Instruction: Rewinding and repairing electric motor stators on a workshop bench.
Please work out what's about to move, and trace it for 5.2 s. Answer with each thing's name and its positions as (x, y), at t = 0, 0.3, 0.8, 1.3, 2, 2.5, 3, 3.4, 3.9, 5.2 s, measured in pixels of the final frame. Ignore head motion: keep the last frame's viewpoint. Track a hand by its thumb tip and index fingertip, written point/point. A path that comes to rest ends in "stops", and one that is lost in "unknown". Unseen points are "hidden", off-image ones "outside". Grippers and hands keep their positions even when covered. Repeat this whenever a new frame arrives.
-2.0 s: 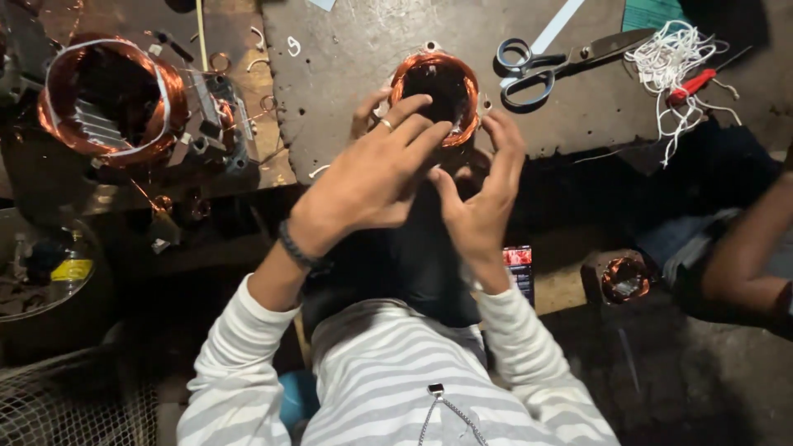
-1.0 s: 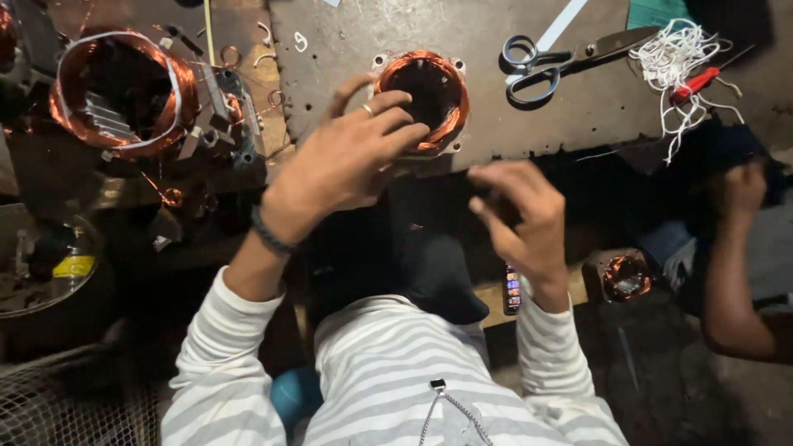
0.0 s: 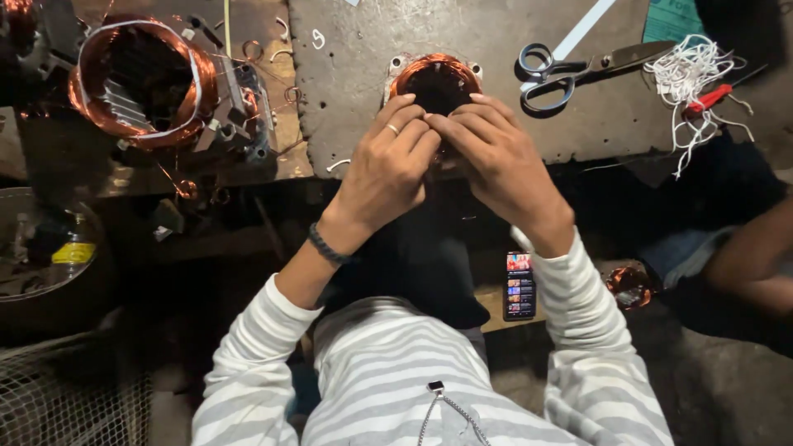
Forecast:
small copper-wound motor stator: (434, 103) (428, 102) (436, 105) (440, 104) (449, 112) (452, 115) (455, 110) (448, 109) (456, 107) (458, 112)
left hand: (427, 154)/(431, 135) (423, 151)/(426, 135) (414, 150)/(423, 113) (448, 189)/(448, 103) (426, 176)/(438, 153) (457, 165)/(452, 143) (436, 224)/(450, 205) (464, 190)/(482, 138) (426, 171)/(460, 142) (440, 120)/(413, 44)
right hand: (452, 149)/(432, 111) (450, 158)/(427, 115) (443, 155)/(442, 144) (464, 156)/(456, 137) (467, 165)/(455, 120) (462, 164)/(452, 135) (482, 165)/(548, 87) (489, 148)/(500, 125) (549, 177)/(553, 166) (470, 79)/(464, 60)

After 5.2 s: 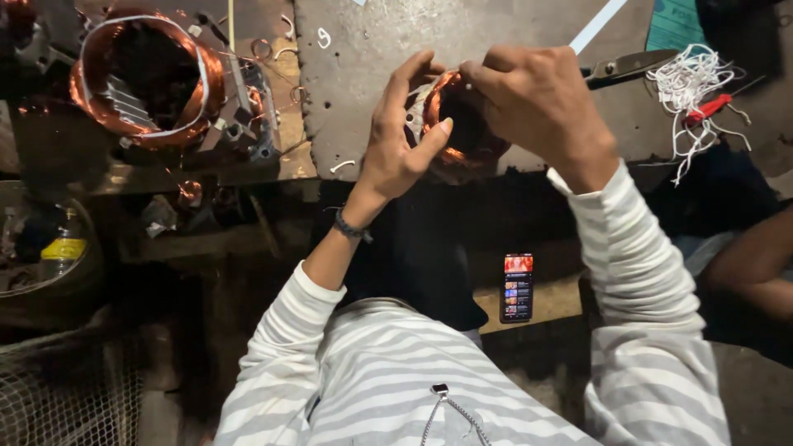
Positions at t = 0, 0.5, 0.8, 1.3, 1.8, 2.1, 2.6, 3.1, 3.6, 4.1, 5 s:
left hand: (446, 127)/(421, 52) (446, 128)/(434, 62) (453, 119)/(435, 50) (466, 99)/(487, 62) (445, 109)/(485, 55) (485, 81)/(491, 75) (460, 165)/(491, 117) (450, 176)/(468, 167) (440, 199)/(446, 192) (449, 174)/(467, 145) (421, 183)/(429, 179)
right hand: (476, 88)/(470, 69) (486, 67)/(485, 56) (469, 81)/(464, 67) (554, 74)/(541, 63) (536, 126)/(541, 109) (465, 192)/(465, 149) (476, 191)/(507, 167) (513, 245)/(503, 243) (485, 192)/(512, 163) (536, 183)/(539, 187) (552, 216)/(559, 210)

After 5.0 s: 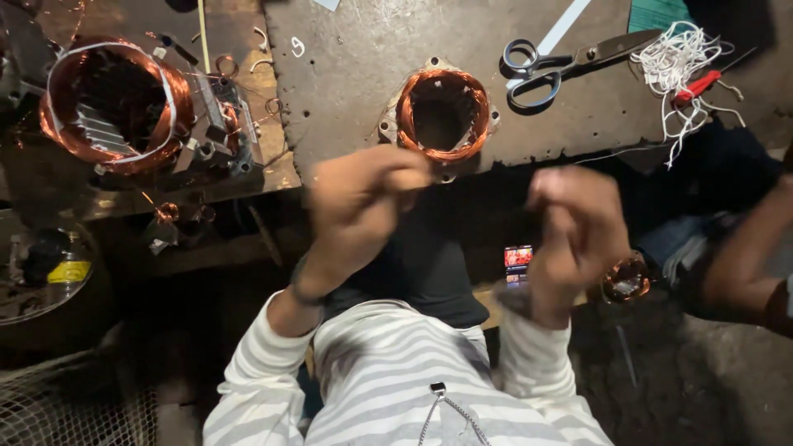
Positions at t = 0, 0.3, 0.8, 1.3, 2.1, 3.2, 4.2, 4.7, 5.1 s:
small copper-wound motor stator: (441, 118) (444, 121) (441, 119) (445, 119) (440, 113) (435, 111) (398, 107) (399, 110) (396, 116)
left hand: (401, 182)/(409, 177) (287, 204)/(249, 160) (445, 180)/(455, 106) (429, 182)/(448, 155) (333, 245)/(342, 233) (464, 187)/(465, 126) (395, 171)/(408, 135) (409, 174)/(415, 145) (412, 233)/(422, 207)
right hand: (535, 209)/(541, 203) (491, 150)/(498, 125) (527, 200)/(526, 195) (557, 210)/(559, 211) (470, 158)/(489, 130) (475, 174)/(495, 150) (433, 246)/(431, 243) (424, 282)/(419, 279) (423, 180)/(432, 154)

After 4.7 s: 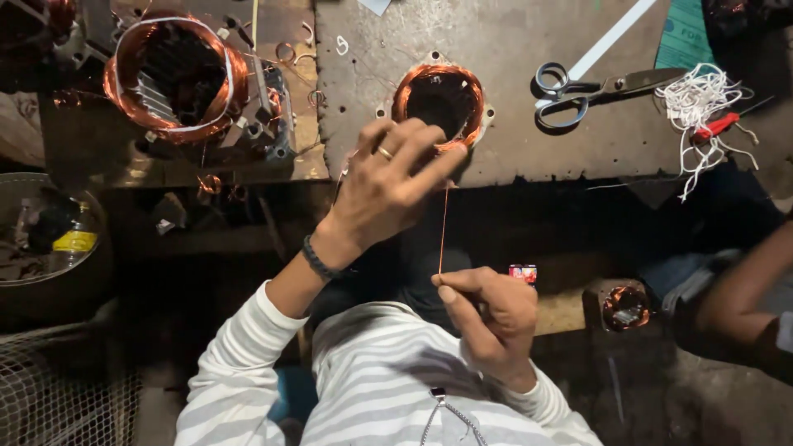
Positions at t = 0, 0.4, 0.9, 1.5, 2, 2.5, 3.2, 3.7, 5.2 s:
left hand: (437, 175)/(448, 147) (439, 234)/(453, 209) (411, 199)/(417, 168) (453, 179)/(449, 145) (457, 180)/(461, 159) (301, 290)/(293, 260) (473, 51)/(489, 55) (452, 185)/(361, 111) (465, 169)/(468, 129)
right hand: (445, 284)/(440, 281) (453, 183)/(466, 158) (458, 185)/(450, 179) (490, 175)/(489, 155) (471, 237)/(484, 244) (512, 151)/(519, 142) (458, 181)/(471, 165) (475, 193)/(471, 184) (514, 174)/(518, 170)

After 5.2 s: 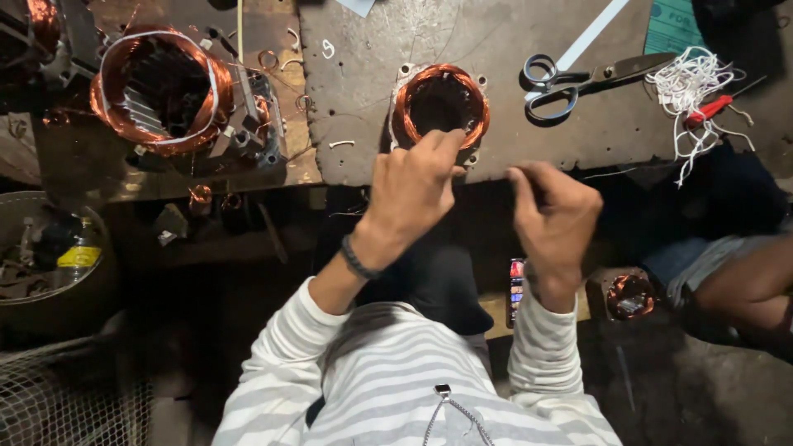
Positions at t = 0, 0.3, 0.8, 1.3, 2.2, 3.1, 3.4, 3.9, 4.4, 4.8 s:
left hand: (455, 170)/(456, 132) (419, 172)/(438, 142) (400, 181)/(431, 142) (248, 294)/(279, 218) (444, 180)/(389, 70) (436, 173)/(377, 81) (430, 172)/(376, 43) (426, 171)/(380, 43) (459, 202)/(464, 160) (457, 176)/(462, 133)
right hand: (504, 173)/(508, 169) (498, 224)/(500, 219) (447, 207)/(463, 185) (484, 160)/(491, 136) (541, 182)/(552, 172) (461, 248)/(459, 242) (521, 241)/(521, 232) (430, 215)/(429, 199) (496, 198)/(510, 168) (542, 203)/(526, 204)

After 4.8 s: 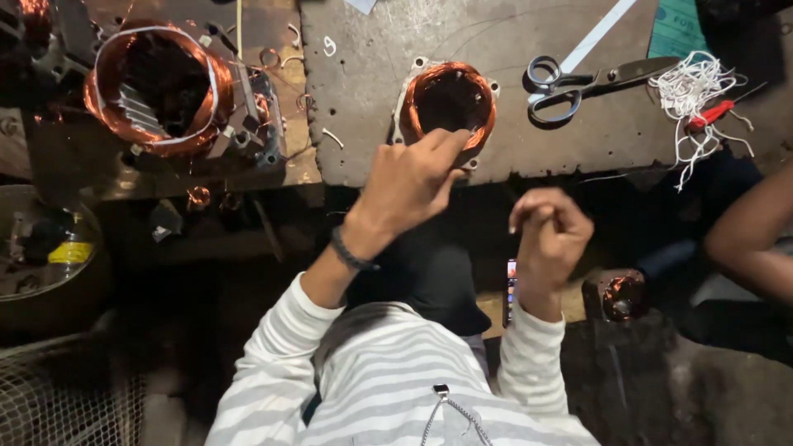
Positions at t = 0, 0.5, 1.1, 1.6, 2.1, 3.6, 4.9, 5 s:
left hand: (457, 176)/(463, 132) (427, 195)/(448, 173) (444, 194)/(462, 178) (447, 257)/(464, 225) (436, 179)/(449, 145) (276, 211)/(266, 175) (425, 177)/(373, 81) (404, 186)/(374, 136)
right hand: (542, 204)/(525, 205) (496, 212)/(511, 188) (566, 206)/(542, 195) (486, 184)/(483, 174) (535, 196)/(533, 196) (492, 168)/(510, 142) (438, 209)/(463, 169) (440, 204)/(458, 168)

